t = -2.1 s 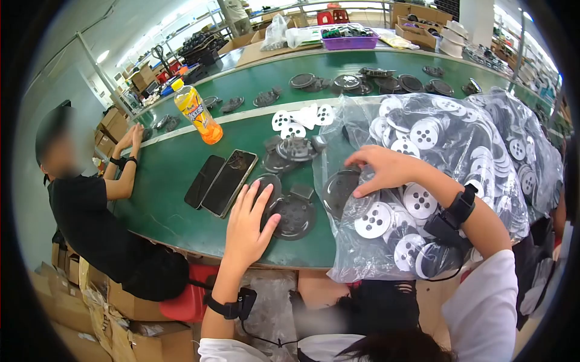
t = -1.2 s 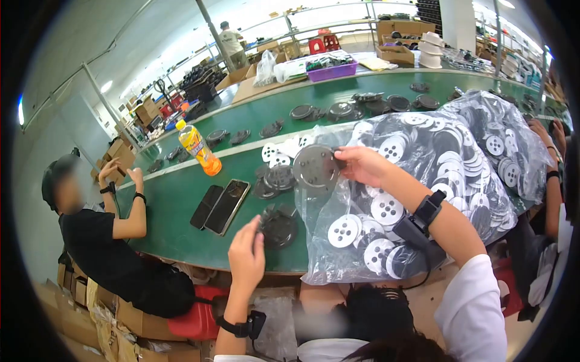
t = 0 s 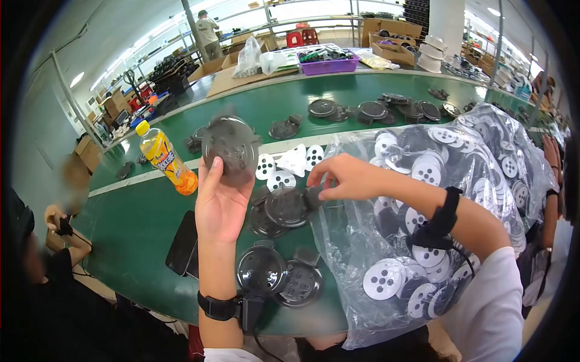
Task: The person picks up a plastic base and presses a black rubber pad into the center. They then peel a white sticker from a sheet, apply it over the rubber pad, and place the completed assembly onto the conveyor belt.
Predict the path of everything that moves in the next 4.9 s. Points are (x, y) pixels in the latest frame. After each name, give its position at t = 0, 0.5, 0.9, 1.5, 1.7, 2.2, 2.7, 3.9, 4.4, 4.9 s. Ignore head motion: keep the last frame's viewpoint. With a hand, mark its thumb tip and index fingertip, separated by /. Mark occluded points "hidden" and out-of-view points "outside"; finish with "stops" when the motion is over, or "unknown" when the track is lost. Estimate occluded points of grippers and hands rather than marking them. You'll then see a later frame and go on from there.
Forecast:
smoky translucent plastic base: (229, 148) (206, 162) (214, 167) (332, 243) (380, 243) (388, 260) (402, 309) (393, 308) (400, 226) (383, 228)
clear plastic bag of pads: (408, 226) (411, 226) (424, 231) (431, 219) (437, 224) (460, 220) (472, 217) (433, 222) (431, 212) (431, 212)
left hand: (216, 161)/(218, 146) (207, 165)/(201, 147) (202, 168)/(205, 155) (324, 253)/(348, 221) (381, 256)/(398, 232) (381, 274)/(390, 263) (391, 316)/(405, 304) (384, 319)/(393, 308) (391, 218)/(387, 200) (382, 224)/(377, 201)
right hand: (324, 191)/(316, 179) (312, 144)/(310, 134) (346, 200)/(353, 195) (463, 206)/(478, 196) (488, 202)/(497, 191) (497, 224)/(498, 216) (462, 258)/(471, 244) (425, 205)/(417, 194) (432, 222)/(425, 209) unknown

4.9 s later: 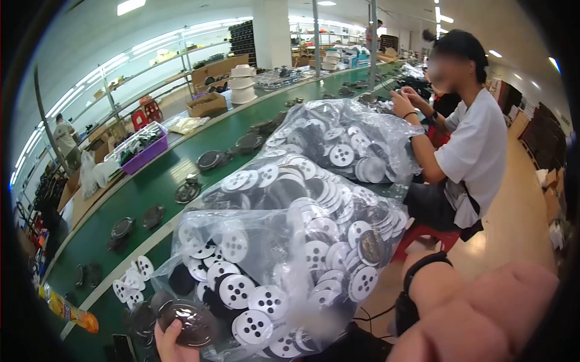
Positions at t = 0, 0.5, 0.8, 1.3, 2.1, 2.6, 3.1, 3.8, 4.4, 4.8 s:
smoky translucent plastic base: (188, 321) (182, 322) (182, 325) (178, 324) (158, 316) (179, 321) (177, 318) (185, 322) (184, 321) (170, 323)
black round rubber pad: hidden hidden hidden hidden (220, 311) (219, 291) (189, 314) (199, 328) (196, 320) (184, 313)
white perforated backing paper: hidden hidden hidden hidden (220, 311) (219, 291) (188, 313) (199, 328) (195, 320) (183, 312)
left hand: (178, 322)/(173, 301) (173, 324)/(168, 308) (176, 326)/(170, 308) (172, 324)/(163, 305) (157, 317)/(138, 293) (176, 317)/(156, 292) (194, 328)/(191, 327) (204, 340)/(199, 336) (200, 340)/(202, 334) (192, 334)/(190, 329)

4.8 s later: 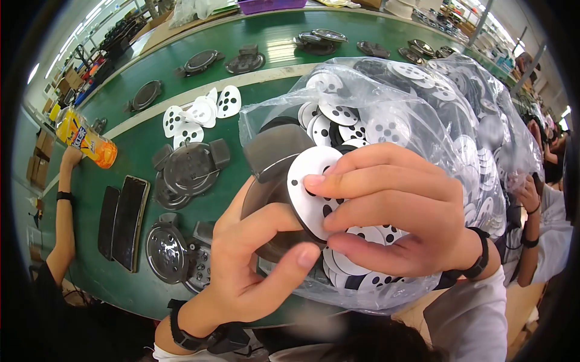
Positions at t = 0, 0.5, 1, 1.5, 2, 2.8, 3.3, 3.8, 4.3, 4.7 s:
smoky translucent plastic base: (272, 201) (263, 195) (259, 199) (262, 204) (255, 199) (255, 199) (255, 196) (258, 198) (266, 197) (274, 196)
black round rubber pad: (319, 195) (312, 191) (309, 194) (309, 205) (302, 197) (303, 197) (304, 194) (306, 191) (316, 194) (324, 191)
white perforated backing paper: (319, 193) (311, 190) (309, 194) (310, 206) (302, 198) (304, 197) (305, 193) (308, 191) (317, 191) (396, 97)
left hand: (306, 239)/(311, 229) (308, 247)/(312, 227) (310, 248)/(315, 222) (305, 257)/(307, 231) (305, 256)/(305, 225) (309, 255)/(303, 228) (302, 255)/(304, 234) (299, 255)/(301, 234) (322, 251)/(317, 234) (298, 227)/(297, 226)
right hand: (340, 232)/(345, 221) (339, 220)/(351, 220) (337, 223)/(353, 225) (339, 219)/(356, 230) (334, 226)/(342, 226) (339, 222)/(348, 222) (334, 220)/(343, 218) (331, 226)/(340, 219) (349, 216)/(363, 214) (425, 90)/(418, 89)

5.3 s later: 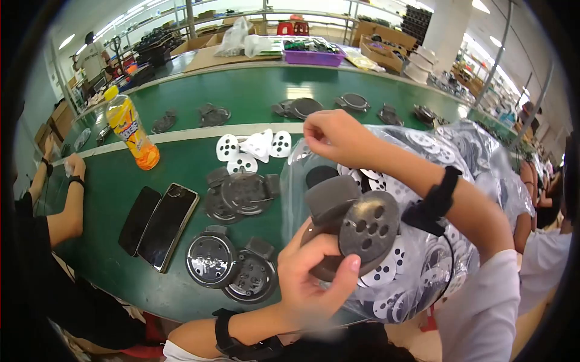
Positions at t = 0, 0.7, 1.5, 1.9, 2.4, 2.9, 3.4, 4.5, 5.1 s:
smoky translucent plastic base: (332, 226) (313, 225) (338, 209) (332, 213) (319, 194) (333, 190) (330, 204) (333, 205) (347, 187)
black round rubber pad: (369, 231) (343, 202) (376, 249) (373, 255) (406, 212) (392, 215) (384, 220) (400, 196) (388, 210)
white perforated backing paper: (343, 167) (281, 171) stops
left hand: (355, 255)/(352, 250) (335, 236)/(334, 237) (346, 239)/(351, 223) (348, 246)/(356, 220) (305, 195)/(268, 142) (317, 222)/(290, 169) (312, 230)/(303, 185) (319, 212)/(317, 193) (331, 216)/(319, 214)
right hand: (312, 140)/(314, 135) (335, 173)/(328, 162) (401, 282)/(405, 257) (380, 286)/(369, 236) (417, 250)/(404, 181) (402, 209)/(386, 190) (404, 205)/(383, 213) (430, 176)/(407, 189) (392, 244)/(414, 184)

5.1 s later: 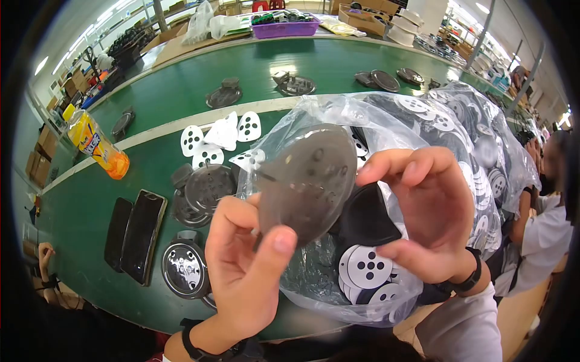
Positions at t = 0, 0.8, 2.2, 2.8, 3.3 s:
smoky translucent plastic base: (306, 186) (333, 218) (326, 216) (324, 211) (320, 211)
black round rubber pad: (368, 217) (366, 217) (353, 224) (350, 225) (346, 226)
left hand: (284, 231)/(271, 226) (333, 299)/(292, 260) (320, 268)/(293, 262) (314, 267)/(296, 258) (322, 270)/(300, 258)
right hand: (377, 261)/(407, 176) (384, 212)/(405, 176) (367, 247)/(398, 216) (354, 262)/(385, 202) (343, 266)/(378, 196)

